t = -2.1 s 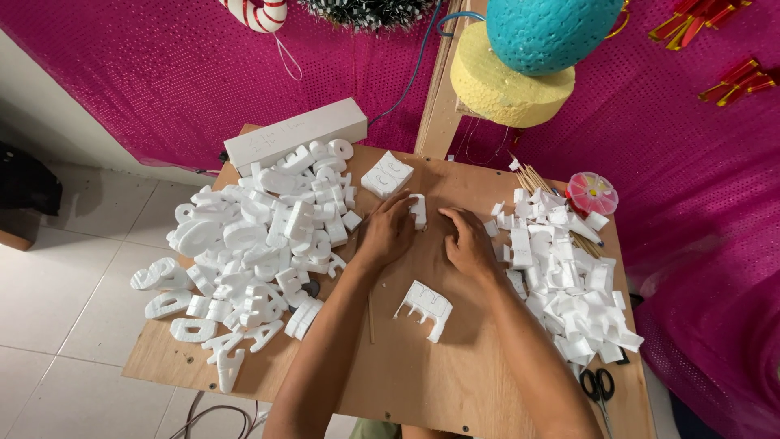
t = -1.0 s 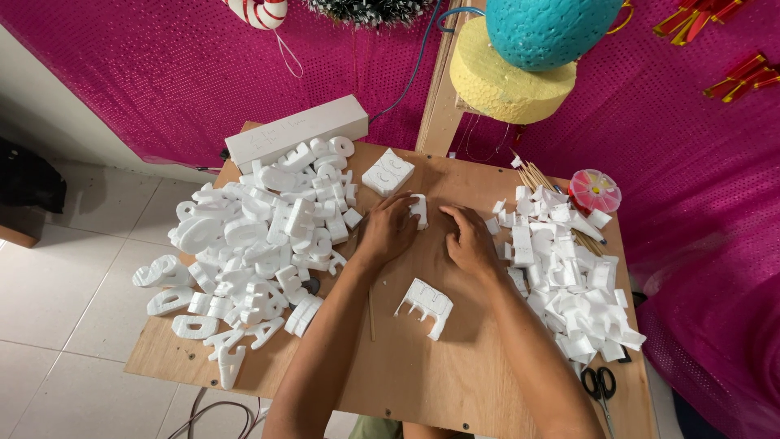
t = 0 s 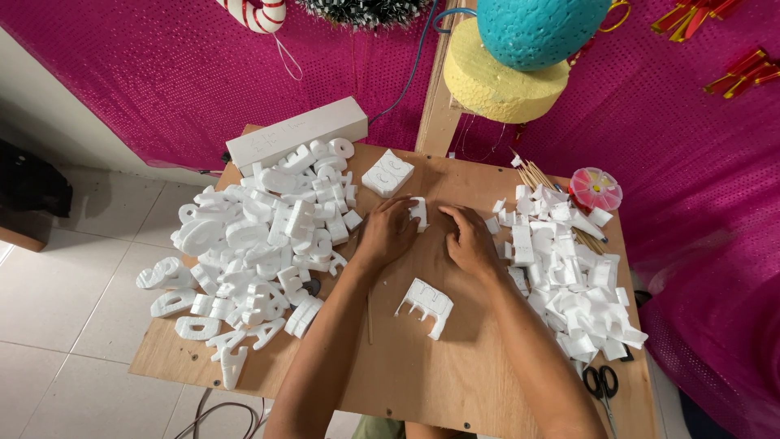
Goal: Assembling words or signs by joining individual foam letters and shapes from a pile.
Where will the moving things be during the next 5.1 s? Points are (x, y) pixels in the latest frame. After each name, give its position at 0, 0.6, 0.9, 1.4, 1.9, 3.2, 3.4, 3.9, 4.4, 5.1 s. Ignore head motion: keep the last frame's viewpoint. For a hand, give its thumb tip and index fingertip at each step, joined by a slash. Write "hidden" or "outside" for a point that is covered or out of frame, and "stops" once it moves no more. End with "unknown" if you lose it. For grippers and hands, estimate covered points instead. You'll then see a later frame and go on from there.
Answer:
small white foam letter E: (419, 213) (419, 216) (419, 218) (419, 220) (419, 221) (419, 225) (419, 225) (419, 227) stops
left hand: (418, 219)/(419, 203) (417, 221)/(418, 206) (417, 223)/(418, 207) (417, 225)/(419, 209) (417, 227)/(418, 210) (417, 232)/(418, 214) (415, 234)/(418, 215) stops

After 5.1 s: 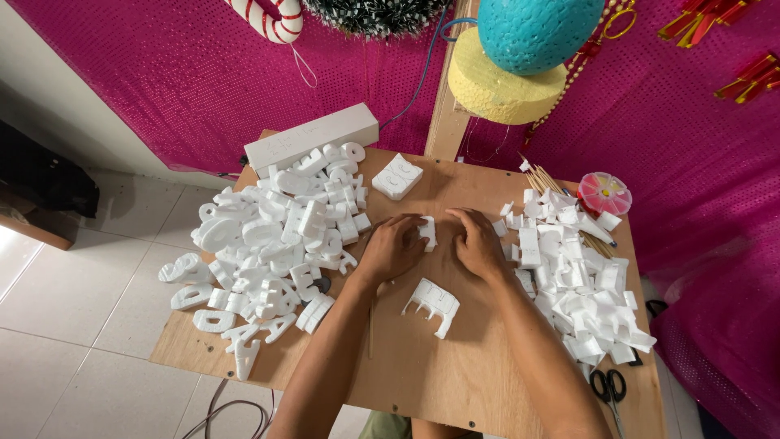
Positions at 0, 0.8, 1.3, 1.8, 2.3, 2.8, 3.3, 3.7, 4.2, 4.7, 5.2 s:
small white foam letter E: (428, 233) (428, 235) (428, 238) (428, 241) (422, 249) (421, 250) (417, 245) (412, 243) (411, 237) (408, 229) (408, 228)
left hand: (424, 241)/(427, 223) (424, 245)/(426, 226) (425, 246)/(425, 228) (424, 249)/(426, 230) (411, 255)/(419, 234) (410, 255)/(420, 236) (428, 260)/(417, 237) (422, 257)/(414, 234) (412, 247)/(415, 228) (400, 242)/(413, 215) (399, 245)/(408, 211)
right hand: (463, 238)/(448, 212) (463, 237)/(448, 213) (464, 237)/(448, 212) (463, 237)/(448, 211) (456, 233)/(452, 231) (441, 241)/(444, 241) (435, 237)/(442, 242) (440, 236)/(444, 236) (501, 246)/(503, 242) (554, 269)/(557, 242) (545, 270)/(532, 246)

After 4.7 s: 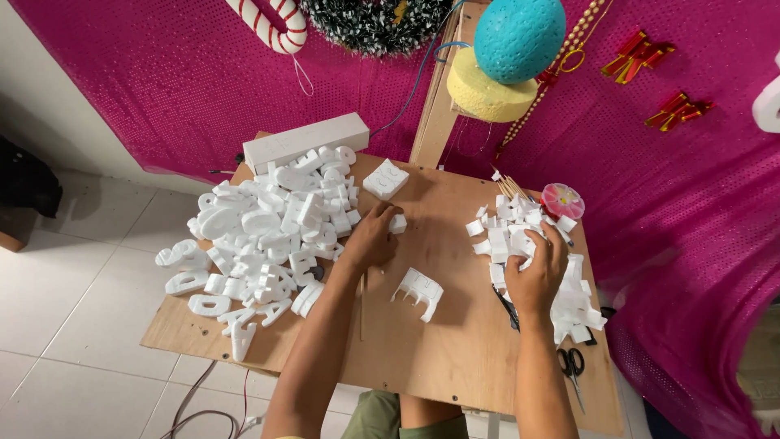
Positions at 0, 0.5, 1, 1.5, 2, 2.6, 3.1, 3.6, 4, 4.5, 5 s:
small white foam letter E: (397, 224) (397, 224) (393, 211) (396, 213) (393, 265) (405, 275) (442, 255) (459, 236) (447, 211) (433, 205) (427, 207)
comb-shaped white foam offcut: (419, 289) (419, 289) (419, 289) (419, 289) (448, 261) (529, 245) stops
thin wooden skewer: (363, 304) (363, 304) (363, 304) (363, 304) (364, 244) (363, 249) (362, 254) (393, 235) (403, 222) (407, 221) (407, 229)
left hand: (389, 236)/(402, 212) (388, 240)/(397, 208) (383, 228)/(388, 200) (391, 224)/(393, 205) (383, 279)/(384, 268) (396, 290)/(395, 278) (380, 313)/(371, 293) (399, 301)/(390, 274) (406, 281)/(400, 259) (403, 289)/(402, 256) (399, 290)/(402, 256)
right hand: (526, 256)/(528, 232) (518, 258)/(508, 236) (507, 260)/(509, 230) (451, 274)/(451, 259) (448, 277)/(455, 242) (453, 271)/(458, 249) (438, 264)/(454, 250) (453, 240)/(469, 229) (443, 221)/(455, 206) (451, 215)/(443, 196) (439, 213)/(432, 197)

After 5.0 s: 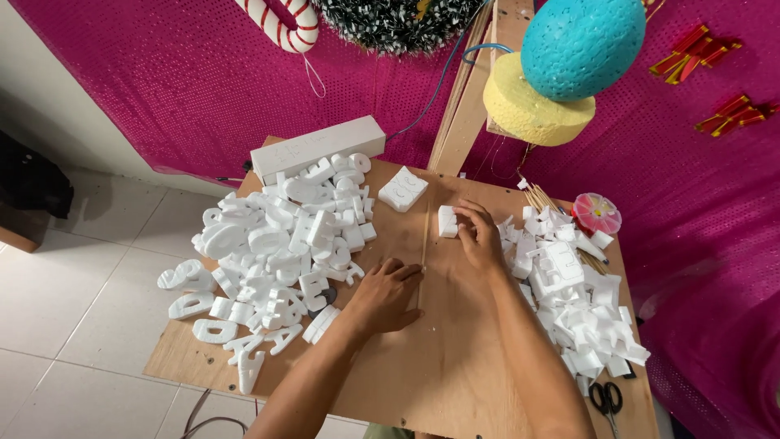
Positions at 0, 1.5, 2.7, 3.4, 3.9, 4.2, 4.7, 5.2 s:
right hand: (461, 227)/(454, 210) (447, 228)/(448, 209) (448, 229)/(448, 211) (447, 230)/(448, 211) stops

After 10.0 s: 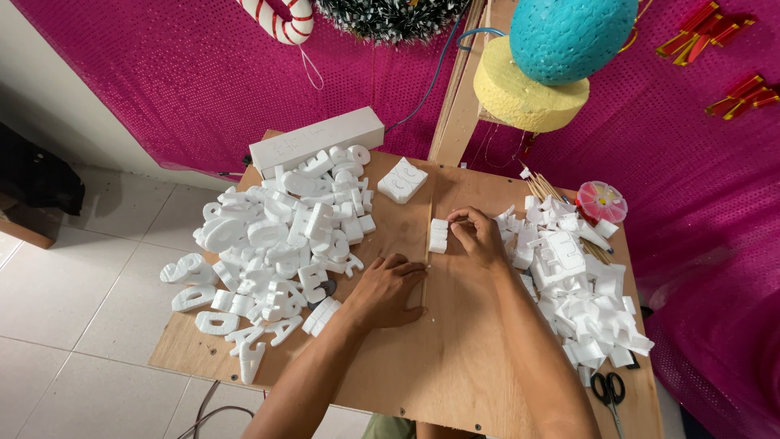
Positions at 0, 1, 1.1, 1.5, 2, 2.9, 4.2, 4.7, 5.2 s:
small white foam letter E: (439, 235) (438, 239) (438, 240) (438, 241) (438, 243) (437, 245) (440, 273) (430, 269) (438, 273)
left hand: (419, 313)/(424, 276) (418, 313)/(424, 276) (418, 313)/(424, 276) (419, 313)/(424, 275) (419, 314)/(423, 276) (419, 313)/(423, 276) (440, 296)/(430, 253) (430, 283)/(427, 252) (437, 290)/(434, 259)
right hand: (451, 227)/(447, 219) (453, 225)/(450, 222) (454, 226)/(449, 222) (453, 226)/(450, 223) (453, 226)/(451, 224) (453, 227)/(451, 227) (458, 268)/(454, 270) (471, 265)/(471, 264) (463, 267)/(461, 255)

